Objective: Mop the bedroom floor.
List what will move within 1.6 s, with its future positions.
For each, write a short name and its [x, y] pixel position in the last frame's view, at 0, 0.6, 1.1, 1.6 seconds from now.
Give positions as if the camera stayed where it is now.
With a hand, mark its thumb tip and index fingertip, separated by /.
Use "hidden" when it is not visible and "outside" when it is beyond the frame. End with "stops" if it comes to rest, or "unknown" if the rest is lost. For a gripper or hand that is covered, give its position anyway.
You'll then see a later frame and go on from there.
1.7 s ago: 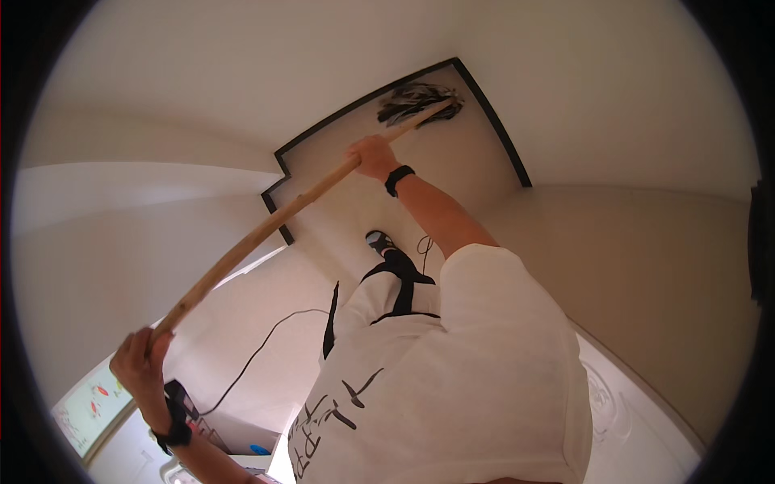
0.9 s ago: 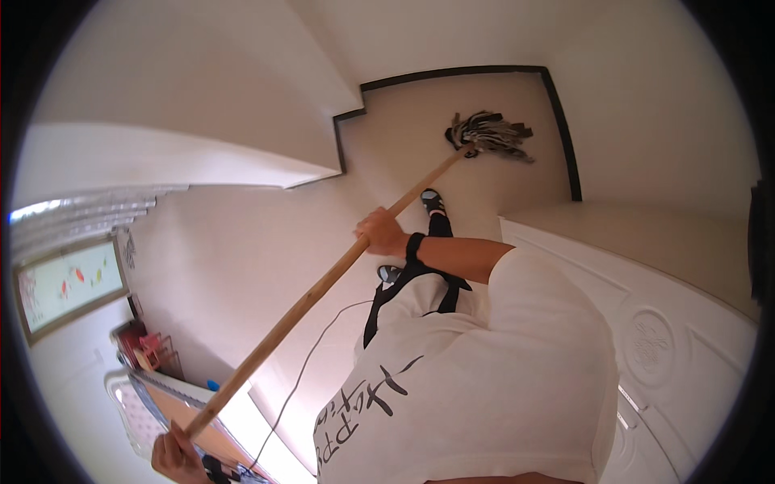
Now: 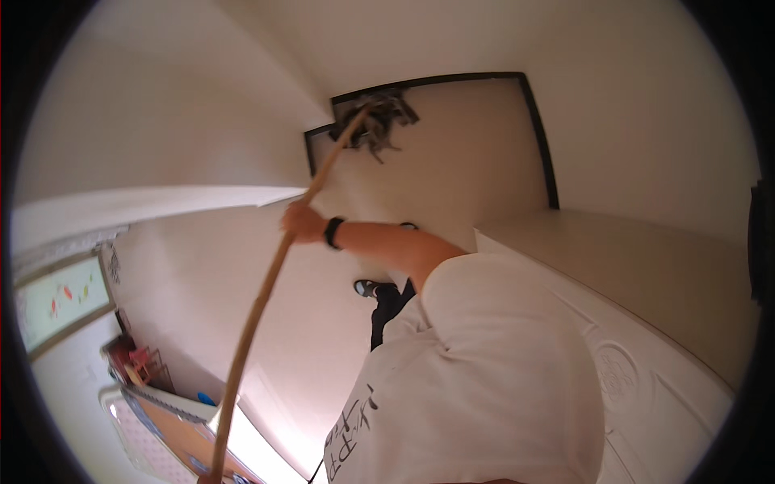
wooden-handled string mop: [286, 244] [406, 147] [465, 163] [412, 181]
left hand: [204, 467]/[203, 477] [97, 267]/[104, 284] [103, 91]/[103, 112] unknown
right hand: [291, 234]/[297, 228] [394, 150]/[399, 148] [449, 163]/[454, 166] [433, 178]/[436, 178]

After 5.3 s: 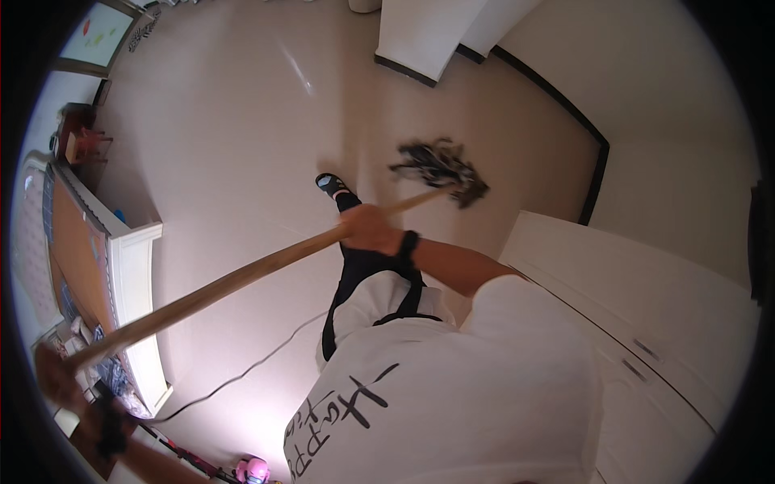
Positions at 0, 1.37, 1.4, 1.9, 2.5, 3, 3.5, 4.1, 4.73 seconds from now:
wooden-handled string mop: [329, 237] [144, 78] [139, 81] [144, 80] [205, 32] outside outside outside [147, 1]
right hand: [345, 229]/[350, 226] [211, 100]/[212, 99] [199, 102]/[200, 101] [197, 78]/[199, 77] [250, 26]/[251, 30] [180, 26]/[181, 28] [152, 26]/[152, 27] outside [184, 11]/[187, 12]

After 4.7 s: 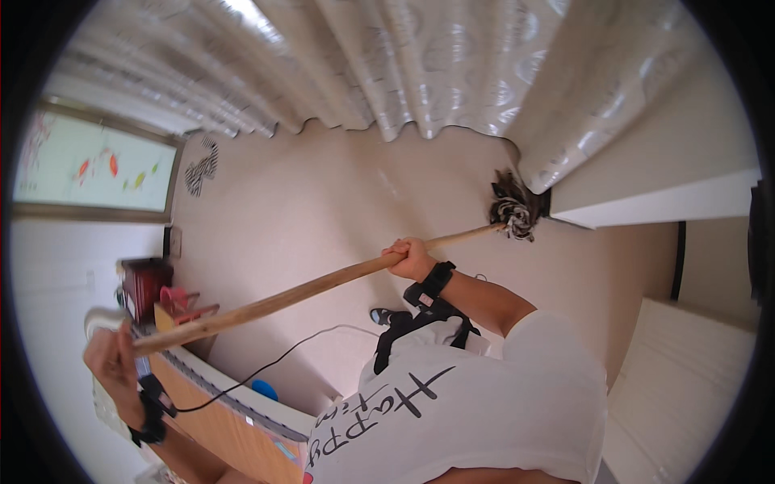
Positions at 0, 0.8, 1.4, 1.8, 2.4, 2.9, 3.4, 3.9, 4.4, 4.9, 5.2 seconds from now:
wooden-handled string mop: [378, 264] [241, 345] [279, 291] [281, 209] [166, 246] [144, 249] [131, 236] [128, 226] [147, 252] [181, 275] [183, 285]
left hand: [119, 322]/[117, 347] outside [160, 350]/[162, 365] [161, 218]/[156, 233] [106, 326]/[107, 333] [108, 325]/[109, 333] [104, 338]/[109, 342] [109, 286]/[110, 288] [113, 328]/[116, 329] [120, 369]/[119, 366] [128, 305]/[132, 307]
right hand: [398, 237]/[408, 241] [247, 345]/[252, 343] [328, 252]/[336, 256] [353, 201]/[351, 200] [211, 224]/[209, 222] [176, 232]/[176, 229] [142, 231]/[142, 227] [146, 222]/[145, 218] [172, 254]/[172, 255] [215, 293]/[217, 293] [220, 292]/[223, 293]

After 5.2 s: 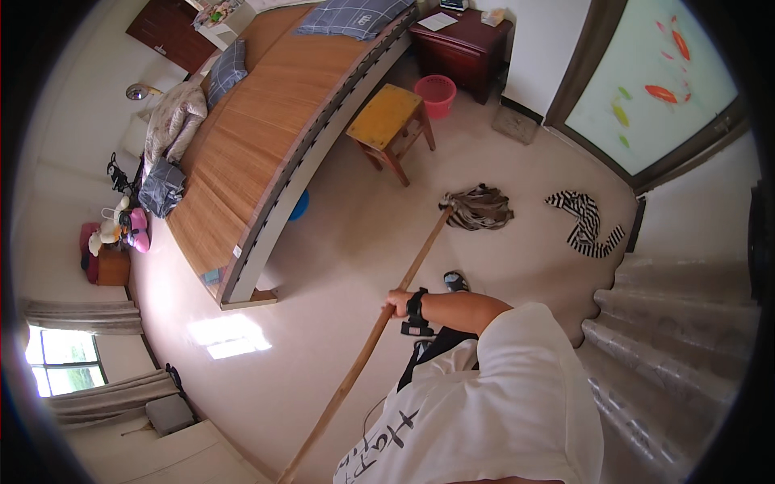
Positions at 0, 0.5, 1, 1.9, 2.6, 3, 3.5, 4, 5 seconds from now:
wooden-handled string mop: [385, 316] [407, 206] [399, 261] [437, 204] [494, 198] [443, 264] [331, 373] [287, 339] [301, 286]
left hand: outside [363, 311]/[356, 305] [312, 439]/[304, 423] [256, 344]/[253, 330] [412, 252]/[404, 243] [305, 381]/[298, 372] outside [259, 467]/[258, 464] [275, 407]/[272, 403]
right hand: [383, 299]/[383, 294] [406, 193]/[408, 193] [399, 242]/[402, 243] [436, 192]/[435, 194] [501, 186]/[501, 188] [453, 239]/[452, 237] [322, 388]/[325, 392] [298, 318]/[300, 319] [306, 302]/[310, 304]

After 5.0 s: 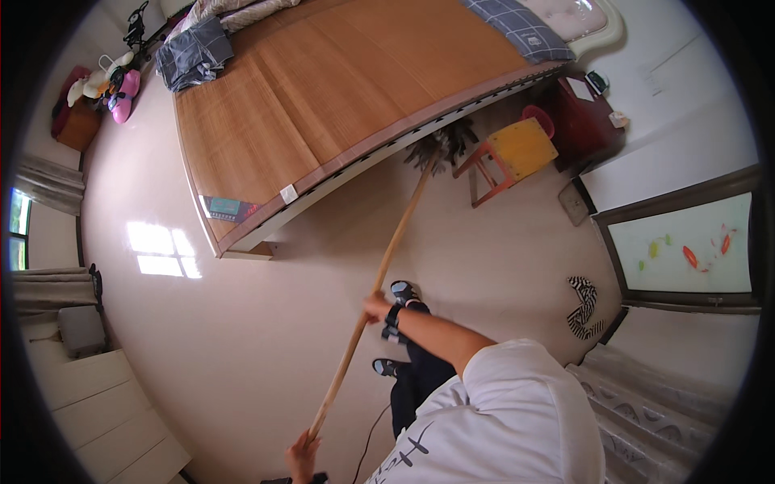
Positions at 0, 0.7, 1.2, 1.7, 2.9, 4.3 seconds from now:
wooden-handled string mop: [378, 284] [401, 196] [421, 178] [388, 245] [491, 412] [256, 468]
left hand: [316, 439]/[308, 432] [325, 278]/[321, 269] [367, 240]/[363, 235] [277, 422]/[273, 411] outside outside
right hand: [360, 299]/[361, 301] [382, 203]/[385, 202] [393, 191]/[401, 195] [348, 255]/[356, 248] [475, 379]/[476, 375] [256, 435]/[254, 429]

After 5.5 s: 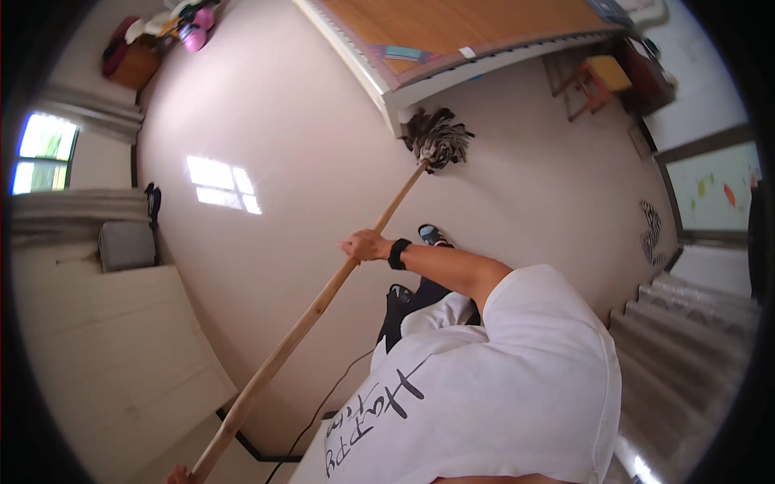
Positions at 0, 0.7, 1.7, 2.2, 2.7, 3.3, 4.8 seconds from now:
wooden-handled string mop: [348, 267] [489, 198] [574, 274] [397, 227] [359, 216] [572, 259] [309, 224]
left hand: [178, 464]/[183, 464] [296, 254]/[278, 275] [521, 184]/[511, 182] [86, 282]/[82, 296] [81, 302]/[84, 321] [529, 123]/[492, 120] [58, 164]/[58, 165]
right hand: [347, 246]/[351, 248] [477, 180]/[481, 194] [562, 265]/[554, 271] [340, 221]/[348, 231] [305, 236]/[313, 226] [548, 246]/[551, 241] [264, 210]/[270, 211]

